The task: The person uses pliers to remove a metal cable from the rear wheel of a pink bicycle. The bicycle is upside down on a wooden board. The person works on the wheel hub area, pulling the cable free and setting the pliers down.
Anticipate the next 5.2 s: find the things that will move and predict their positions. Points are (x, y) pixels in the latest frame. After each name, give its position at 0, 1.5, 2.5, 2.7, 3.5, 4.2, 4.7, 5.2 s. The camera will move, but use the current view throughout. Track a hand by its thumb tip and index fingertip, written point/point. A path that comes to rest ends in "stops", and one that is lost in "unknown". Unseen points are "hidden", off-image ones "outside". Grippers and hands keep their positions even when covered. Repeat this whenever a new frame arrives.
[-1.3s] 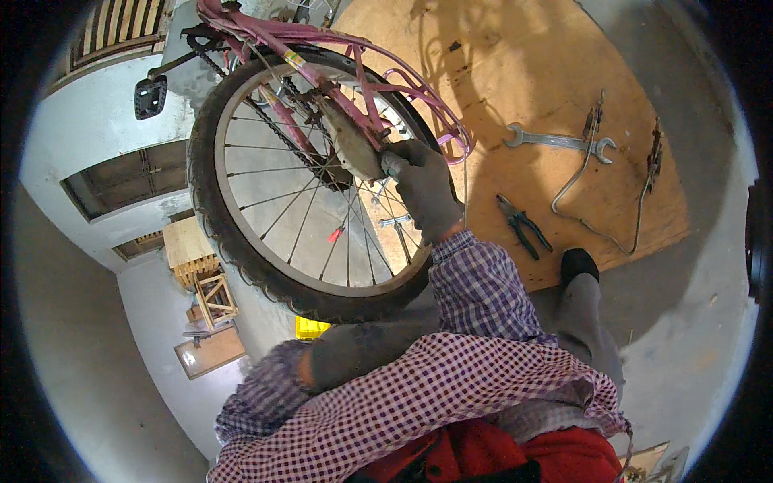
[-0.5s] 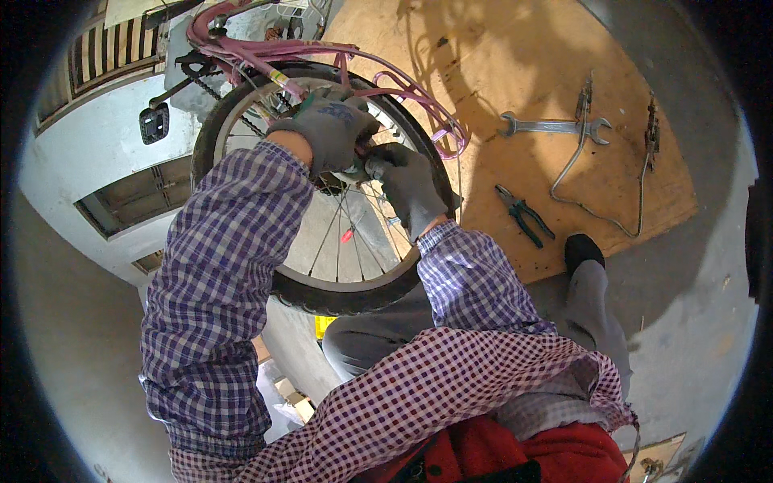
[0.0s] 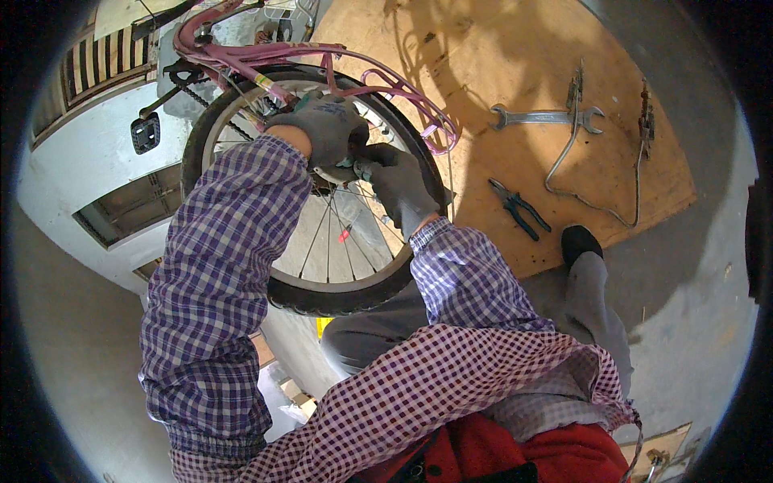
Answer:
pliers with green and black handles: (512, 202) (500, 205) (402, 193) stops
left hand: (345, 162)/(351, 143) (337, 145)/(354, 135) (330, 140)/(350, 135) (328, 138)/(349, 134) (326, 139)/(345, 135) (335, 145)/(355, 139) (338, 144)/(357, 140) (328, 139)/(350, 137)
right hand: (358, 166)/(356, 157) (493, 228)/(508, 223) (417, 229)/(427, 198) (412, 228)/(422, 191) (416, 222)/(424, 183) (416, 218)/(421, 188) (421, 209)/(423, 182) (419, 216)/(423, 184)

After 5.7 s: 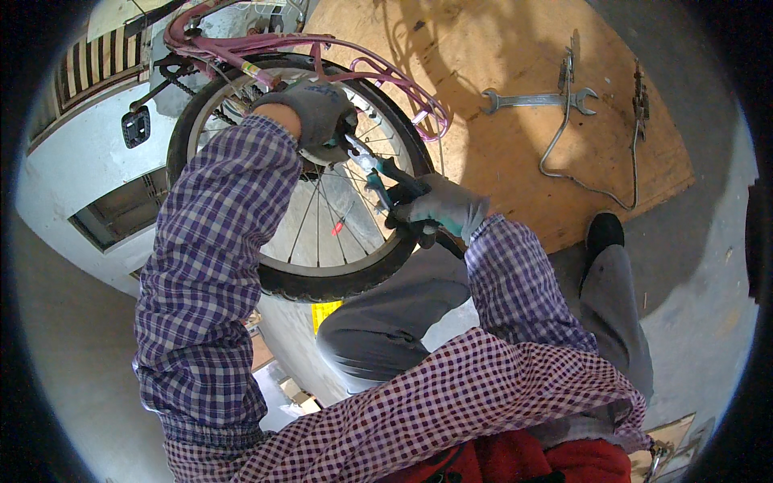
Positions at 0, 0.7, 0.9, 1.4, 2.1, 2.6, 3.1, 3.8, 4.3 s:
right hand: (395, 217)/(392, 214) (407, 208)/(410, 172) (407, 202)/(411, 163) (395, 216)/(396, 206) (406, 203)/(411, 162) (386, 213)/(391, 205) (405, 209)/(413, 168) (391, 209)/(393, 189) (401, 212)/(404, 178)

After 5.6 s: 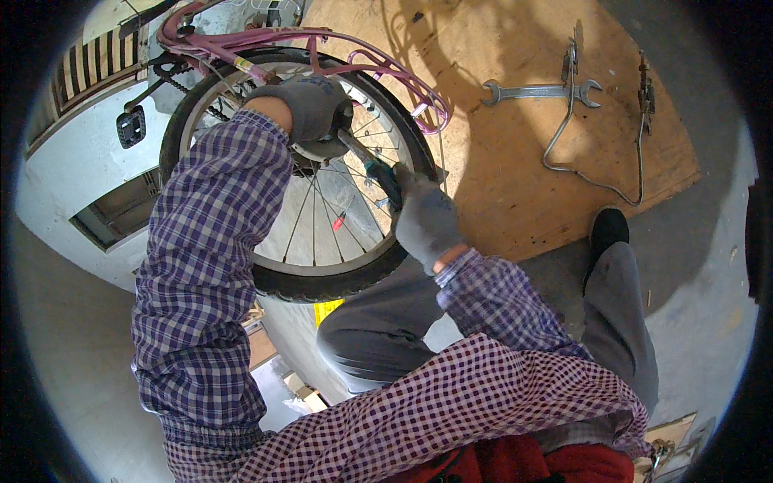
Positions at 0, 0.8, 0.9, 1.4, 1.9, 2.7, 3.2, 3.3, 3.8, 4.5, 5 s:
right hand: (394, 197)/(399, 166) (402, 204)/(407, 164) (403, 203)/(408, 163) (405, 201)/(411, 155) (404, 203)/(413, 158) (396, 199)/(397, 171) (396, 215)/(394, 195) (403, 210)/(401, 178) (397, 201)/(407, 160) (400, 202)/(406, 170) (401, 206)/(406, 172)

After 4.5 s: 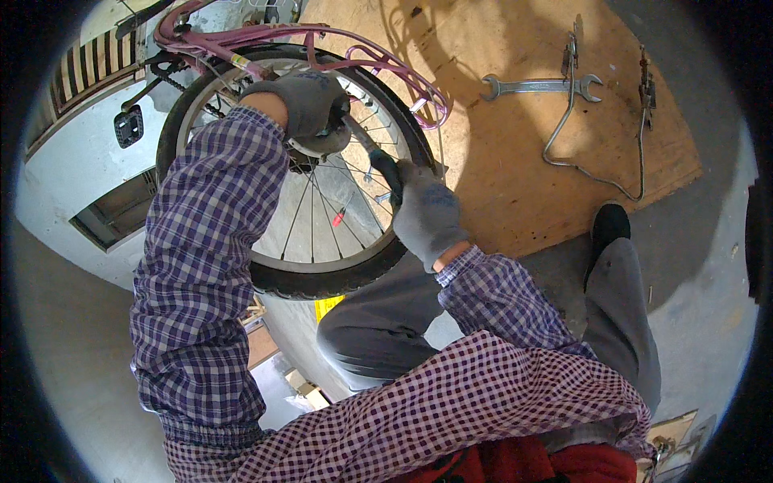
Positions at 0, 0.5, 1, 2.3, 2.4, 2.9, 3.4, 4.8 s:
right hand: (399, 198)/(405, 165) (400, 201)/(406, 167) (393, 201)/(403, 157) (399, 207)/(395, 177) (401, 203)/(399, 171) (399, 198)/(400, 156) (386, 204)/(387, 194) (389, 200)/(388, 180)

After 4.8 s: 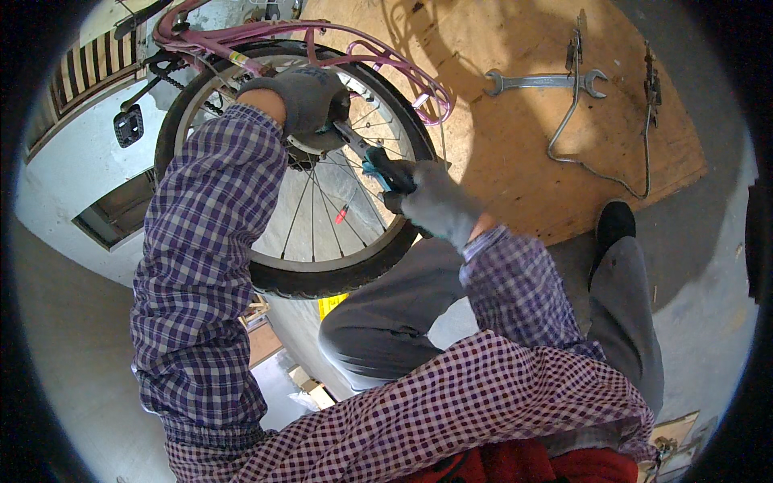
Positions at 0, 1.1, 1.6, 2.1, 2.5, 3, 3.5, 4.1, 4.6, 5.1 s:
right hand: (391, 197)/(389, 177) (403, 191)/(402, 147) (384, 205)/(384, 199) (406, 195)/(406, 159) (404, 190)/(405, 146) (387, 204)/(381, 194) (408, 194)/(409, 154) (400, 190)/(398, 154) (401, 204)/(395, 183) (393, 193)/(403, 148)

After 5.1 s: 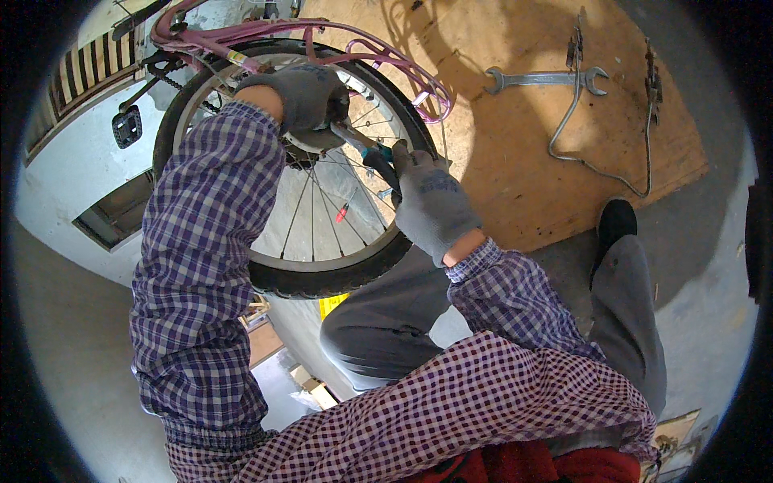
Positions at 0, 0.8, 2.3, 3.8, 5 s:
pliers with green and black handles: (377, 156) (375, 165) (379, 154) (379, 154) (393, 160)
right hand: (393, 192)/(403, 146) (382, 200)/(379, 190) (400, 187)/(405, 145) (399, 184)/(400, 146) (407, 197)/(408, 166)

